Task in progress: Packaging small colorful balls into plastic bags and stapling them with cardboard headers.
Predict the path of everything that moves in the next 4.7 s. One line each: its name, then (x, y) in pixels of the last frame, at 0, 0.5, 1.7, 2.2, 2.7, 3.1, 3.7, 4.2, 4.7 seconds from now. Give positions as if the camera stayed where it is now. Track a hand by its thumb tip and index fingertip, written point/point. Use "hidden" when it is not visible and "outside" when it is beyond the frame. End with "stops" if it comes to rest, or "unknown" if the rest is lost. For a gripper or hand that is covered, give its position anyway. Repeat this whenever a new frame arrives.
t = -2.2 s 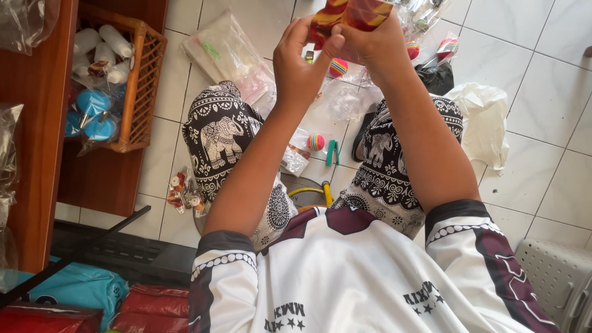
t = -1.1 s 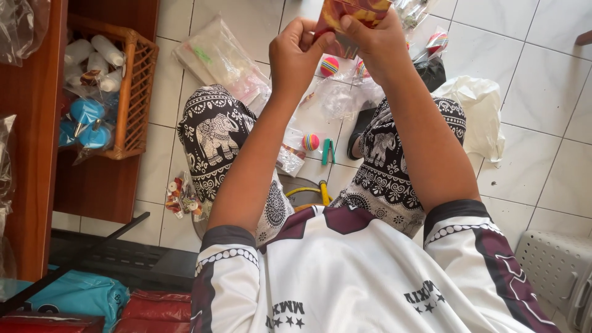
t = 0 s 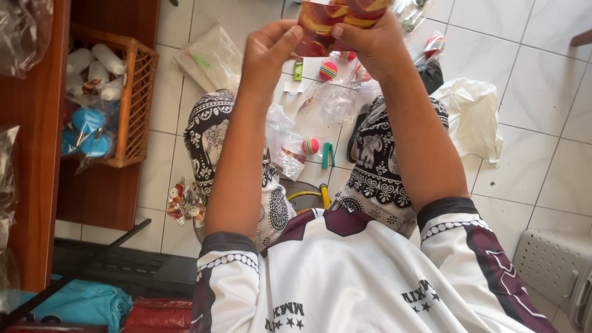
red and yellow cardboard sheet: (338, 20) (317, 16) (335, 10) (342, 13) (340, 14) (342, 17) (327, 14) (336, 12) (341, 7)
left hand: (299, 32)/(305, 23) (288, 21)/(290, 10) (303, 33)/(303, 26) (318, 31)/(300, 1) (323, 40)/(317, 22) (315, 26)/(312, 16) (289, 21)/(295, 15) (299, 46)/(316, 19) (308, 45)/(309, 22)
right hand: (336, 33)/(336, 8) (309, 31)/(306, 2) (316, 24)/(320, 2) (342, 15)/outside (333, 23)/(329, 12) (342, 19)/(338, 5) (330, 31)/(331, 6) (328, 24)/outside (329, 20)/outside

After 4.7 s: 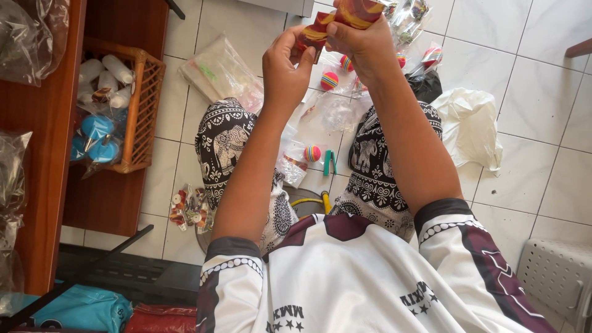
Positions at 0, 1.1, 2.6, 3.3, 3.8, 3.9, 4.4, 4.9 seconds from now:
red and yellow cardboard sheet: (342, 19) (325, 32) (325, 33) (331, 25) (343, 28) (343, 29) (336, 36) (329, 24)
left hand: (310, 54)/(311, 32) (321, 40)/(307, 23) (303, 32)/(287, 17) (313, 39)/(304, 14) (309, 53)/(311, 38) (312, 55)/(312, 41) (317, 59)/(313, 46) (317, 51)/(316, 48)
right hand: (330, 31)/(337, 7) (339, 33)/(322, 16) (325, 46)/(324, 22) (321, 42)/(325, 17) (341, 37)/(348, 13) (344, 37)/(348, 11) (334, 43)/(327, 21) (339, 30)/(321, 3)

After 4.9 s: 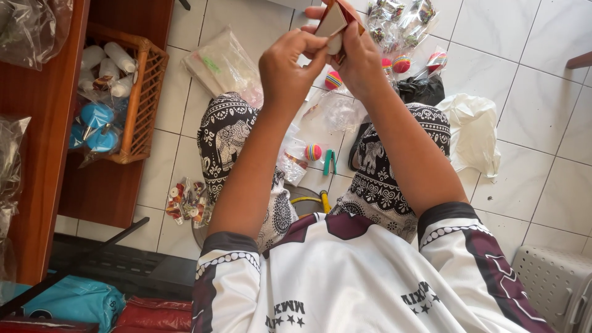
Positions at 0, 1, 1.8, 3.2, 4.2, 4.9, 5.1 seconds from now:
red and yellow cardboard sheet: (338, 22) (336, 31) (328, 30) (346, 34) (353, 33) (355, 26) (354, 19)
red and yellow cardboard piece: hidden hidden hidden hidden (318, 53) (283, 87) (283, 87)
left hand: (325, 49)/(324, 46) (321, 40)/(314, 42) (302, 30)/(301, 24) (334, 52)/(323, 49) (315, 68)/(316, 41) (354, 49)/(336, 22) (348, 51)/(346, 41)
right hand: (348, 29)/(330, 2) (340, 44)/(328, 11) (368, 21)/outside (325, 42)/(339, 20) (341, 34)/(349, 3) (385, 10)/outside (381, 16)/outside

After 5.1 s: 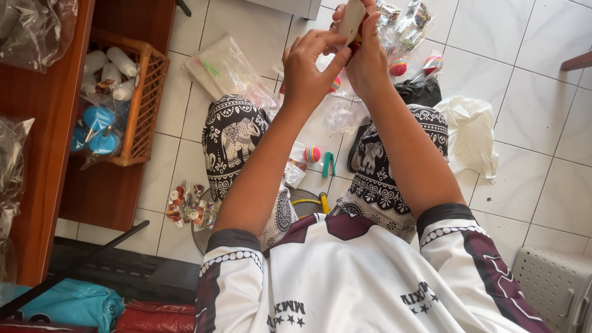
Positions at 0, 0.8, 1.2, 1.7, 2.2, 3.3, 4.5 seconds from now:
red and yellow cardboard sheet: (352, 20) (349, 33) (345, 34) (336, 36) (326, 33) (332, 35) (309, 128)
left hand: (346, 52)/(344, 42) (335, 43)/(328, 48) (330, 49)/(329, 44) (316, 48)/(314, 51) (318, 40)/(319, 36) (319, 53)/(321, 44) (297, 104)/(290, 84)
right hand: (378, 17)/outside (345, 24)/(334, 20) (355, 22)/(340, 14) (352, 15)/(343, 15) (335, 34)/(329, 20) (329, 46)/(330, 22) (307, 117)/(305, 113)

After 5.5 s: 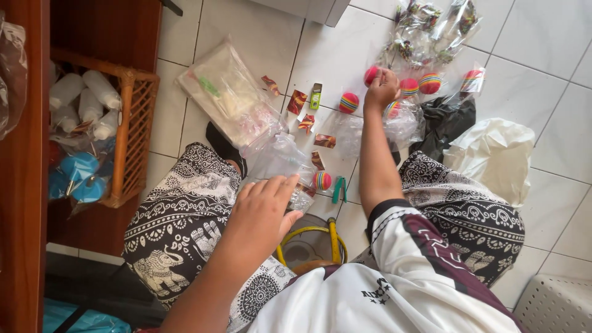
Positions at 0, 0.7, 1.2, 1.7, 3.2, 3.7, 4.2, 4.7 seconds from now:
rainbow ball in clear bag: (374, 77) outside outside outside outside outside outside outside
left hand: (302, 214)/(296, 177) (333, 211)/(294, 184) (307, 244)/(306, 233) (250, 215)/(256, 208) (297, 230)/(295, 225) (307, 241)/(303, 241) (305, 250)/(306, 243) (307, 268)/(312, 283)
right hand: (379, 69)/(378, 72) (418, 212)/(359, 191) (358, 210)/(360, 216) (341, 216)/(344, 195) (377, 226)/(383, 210) (387, 225)/(389, 212) (401, 216)/(400, 214) (414, 227)/(409, 233)

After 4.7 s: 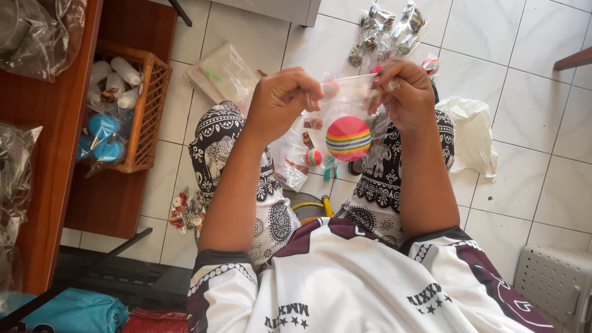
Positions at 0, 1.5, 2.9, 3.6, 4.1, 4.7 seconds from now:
rainbow ball in clear bag: (348, 138) (332, 123) (338, 92) (324, 100) (331, 100) (341, 117)
left hand: (313, 97)/(318, 98) (314, 91)/(307, 85) (330, 93)/(310, 58) (318, 77)/(317, 73) (314, 73)/(315, 65) (307, 78)/(314, 64)
right hand: (388, 81)/(384, 81) (367, 87)/(366, 78) (359, 60)/(371, 56) (342, 81)/(343, 65) (357, 65)/(357, 58) (378, 67)/(365, 57)

